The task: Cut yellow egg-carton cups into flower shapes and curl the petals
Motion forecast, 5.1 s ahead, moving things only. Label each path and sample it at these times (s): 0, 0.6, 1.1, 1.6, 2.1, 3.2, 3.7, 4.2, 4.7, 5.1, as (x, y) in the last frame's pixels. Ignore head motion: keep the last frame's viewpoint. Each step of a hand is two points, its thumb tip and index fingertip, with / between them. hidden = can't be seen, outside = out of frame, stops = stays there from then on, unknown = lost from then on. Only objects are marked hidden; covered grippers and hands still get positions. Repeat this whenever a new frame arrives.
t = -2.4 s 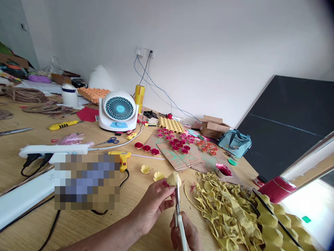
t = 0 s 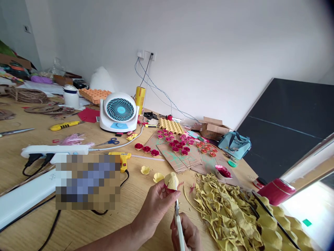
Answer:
yellow egg-carton cup: (172, 181) (167, 169) (170, 175) (169, 172) (175, 177) (171, 178) stops
left hand: (184, 192)/(178, 193) (166, 176)/(165, 177) (172, 186)/(168, 187) (168, 178)/(163, 179) (171, 185)/(171, 182) (174, 186)/(173, 186) stops

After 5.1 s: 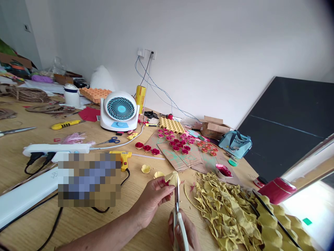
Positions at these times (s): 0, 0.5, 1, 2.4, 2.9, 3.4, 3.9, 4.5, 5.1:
white-handled scissors: (177, 208) (177, 208) (178, 208) (177, 213) (173, 211) (206, 204) (202, 205) (206, 198) (207, 201)
yellow egg-carton cup: (173, 178) (173, 179) (174, 178) (171, 181) (169, 172) (178, 199) (176, 202) (181, 192) (185, 205)
left hand: (175, 186)/(175, 186) (175, 187)/(175, 187) (175, 187)/(176, 185) (183, 191)/(178, 193) (172, 180)/(171, 182) (170, 185)/(173, 181) (165, 207)/(177, 209) (176, 190)/(173, 188) (182, 209)/(184, 204)
right hand: (177, 226)/(168, 227) (177, 226)/(168, 227) (177, 225)/(170, 227) (173, 226)/(169, 231) (168, 226)/(168, 230) (200, 212)/(193, 214) (198, 214)/(191, 214) (197, 210)/(191, 205) (193, 208)/(193, 203)

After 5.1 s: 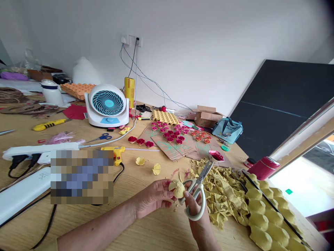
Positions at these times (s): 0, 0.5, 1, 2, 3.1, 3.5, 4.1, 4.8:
white-handled scissors: (198, 183) (193, 185) (186, 187) (171, 192) (175, 196) (175, 194) stops
yellow egg-carton cup: (177, 189) (174, 180) (163, 161) (163, 160) (169, 166) (169, 168) (168, 166) (166, 164)
left hand: (174, 194)/(177, 188) (175, 187)/(174, 186) (164, 168)/(163, 167) (161, 165)/(161, 166) (165, 172)/(169, 173) (166, 175)/(169, 177) (164, 173)/(167, 172) (166, 173)/(168, 168)
right hand: (185, 192)/(186, 187) (183, 196)/(182, 193) unknown

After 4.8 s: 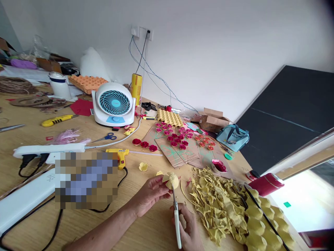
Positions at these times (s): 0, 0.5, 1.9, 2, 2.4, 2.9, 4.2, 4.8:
white-handled scissors: (176, 206) (176, 209) (176, 208) (175, 209) (176, 209) (176, 210) (174, 208) (174, 214)
yellow egg-carton cup: (171, 181) (172, 183) (170, 183) (170, 183) (171, 183) (171, 181) (170, 180) (171, 188)
left hand: (170, 190)/(172, 184) (170, 192)/(172, 186) (168, 190)/(171, 186) (169, 190)/(170, 187) (168, 191)/(170, 187) (168, 188)/(171, 185) (169, 186)/(170, 184) (167, 195)/(170, 193)
right hand: (175, 216)/(172, 215) (175, 218)/(175, 220) (174, 219)/(173, 219) (174, 218)/(173, 220) (174, 220)/(175, 220) (174, 220)/(171, 219) (174, 222)/(170, 222) (175, 229)/(172, 226)

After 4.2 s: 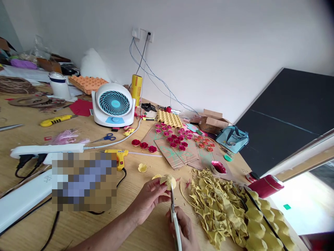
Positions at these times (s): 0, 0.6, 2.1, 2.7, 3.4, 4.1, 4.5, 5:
yellow egg-carton cup: (169, 182) (170, 190) (168, 183) (166, 185) (165, 181) (163, 181) (162, 176) (165, 182)
left hand: (168, 187)/(169, 186) (167, 197)/(169, 195) (175, 197)/(171, 193) (173, 196)/(168, 196) (166, 186)/(166, 184) (165, 189)/(164, 182) (159, 180)/(160, 176) (162, 185)/(163, 180)
right hand: (173, 224)/(169, 225) (174, 232)/(171, 229) (173, 228)/(169, 230) (171, 228)/(168, 230) (169, 229)/(169, 232) (170, 227)/(168, 230) (172, 227)/(167, 226) (171, 229)/(165, 228)

